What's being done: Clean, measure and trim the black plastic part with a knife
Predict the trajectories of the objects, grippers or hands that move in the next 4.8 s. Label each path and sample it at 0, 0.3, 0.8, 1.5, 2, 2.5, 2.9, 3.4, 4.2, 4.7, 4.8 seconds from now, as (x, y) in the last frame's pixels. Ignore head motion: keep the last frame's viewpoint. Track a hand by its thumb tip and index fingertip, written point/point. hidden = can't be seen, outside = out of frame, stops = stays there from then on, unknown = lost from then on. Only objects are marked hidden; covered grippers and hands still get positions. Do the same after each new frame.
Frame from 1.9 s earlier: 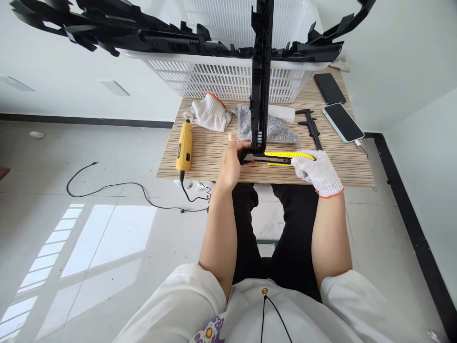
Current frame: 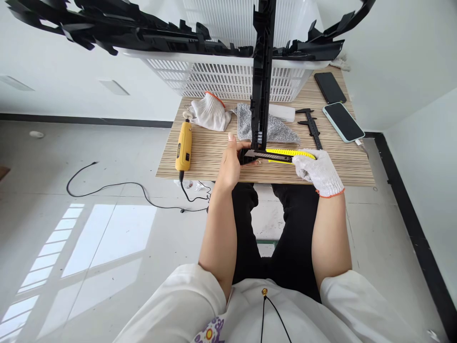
long black plastic part: (262, 74) (263, 74) (264, 75) (265, 75) (269, 75) stops
left hand: (227, 129)/(258, 149) (228, 129)/(259, 150) (230, 129)/(259, 150) (261, 142)/(261, 150) (259, 141)/(260, 153) (259, 139)/(258, 155) (259, 140)/(257, 156) stops
right hand: (289, 158)/(299, 165) (289, 159)/(299, 165) (289, 159)/(299, 165) (288, 157)/(294, 162) (289, 156)/(288, 156) (290, 156)/(291, 157) (293, 152)/(296, 161) (290, 161)/(283, 161) (291, 161)/(287, 160) (290, 160)/(292, 167) (287, 162)/(292, 170)

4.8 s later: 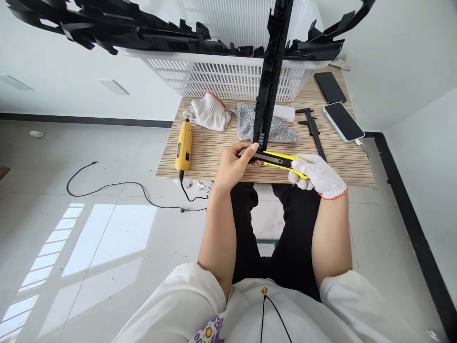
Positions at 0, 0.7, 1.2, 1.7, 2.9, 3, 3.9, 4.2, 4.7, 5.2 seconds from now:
long black plastic part: (270, 74) (258, 74) (254, 74) stops
left hand: (260, 143)/(260, 152) (258, 137)/(258, 146) (253, 134)/(253, 151) (254, 134)/(253, 149) (224, 127)/(249, 142) stops
right hand: (287, 162)/(292, 170) (278, 173)/(266, 160) (277, 167)/(266, 160) (272, 167)/(273, 169) (275, 163)/(277, 161) (274, 165)/(277, 163) (276, 166)/(276, 159) (275, 161)/(275, 158) (277, 164)/(276, 152) (277, 164)/(276, 153)

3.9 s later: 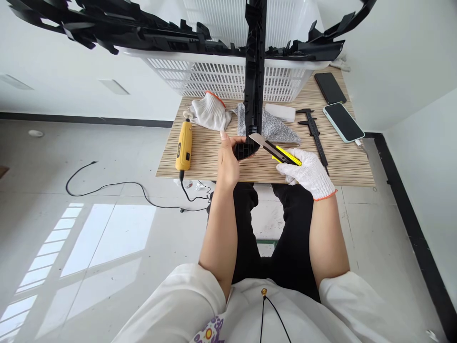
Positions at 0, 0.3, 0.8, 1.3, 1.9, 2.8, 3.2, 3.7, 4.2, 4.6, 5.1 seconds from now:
left hand: (222, 128)/(249, 143) (221, 129)/(249, 142) (220, 129)/(248, 143) (223, 128)/(248, 142) (224, 129)/(249, 143) (226, 129)/(250, 143) (227, 129)/(251, 143) (229, 129)/(250, 143) (228, 128)/(250, 144) (232, 129)/(251, 144) (237, 129)/(251, 144)
right hand: (276, 166)/(276, 159) (276, 162)/(275, 159) (277, 164)/(276, 152) (278, 164)/(277, 153) (277, 165)/(277, 156) (281, 168)/(274, 154) (285, 175)/(273, 152) (276, 171)/(270, 158) stops

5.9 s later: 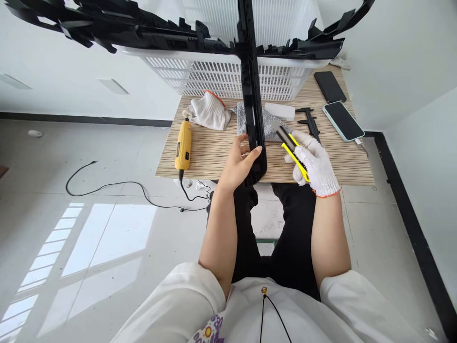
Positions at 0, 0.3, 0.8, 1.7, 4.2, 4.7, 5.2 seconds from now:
long black plastic part: (251, 88) (248, 109) (254, 111) (250, 111) stops
yellow utility knife: (293, 152) (295, 144) (299, 146) (307, 150) (304, 157) stops
left hand: (262, 146)/(252, 138) (262, 141)/(255, 143) (270, 158)/(261, 141) (268, 151)/(256, 141) (254, 136)/(257, 140) stops

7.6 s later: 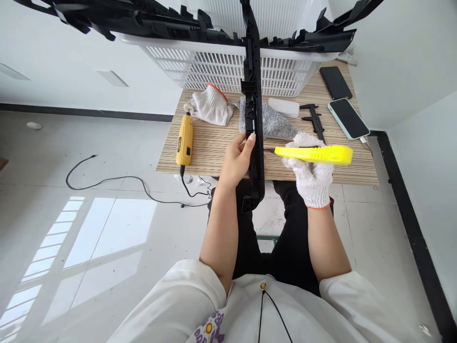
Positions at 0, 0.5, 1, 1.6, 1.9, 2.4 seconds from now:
yellow utility knife: (311, 153) (316, 163) (309, 158) (303, 153) stops
right hand: (288, 158)/(292, 141) (295, 163)/(303, 149) unknown

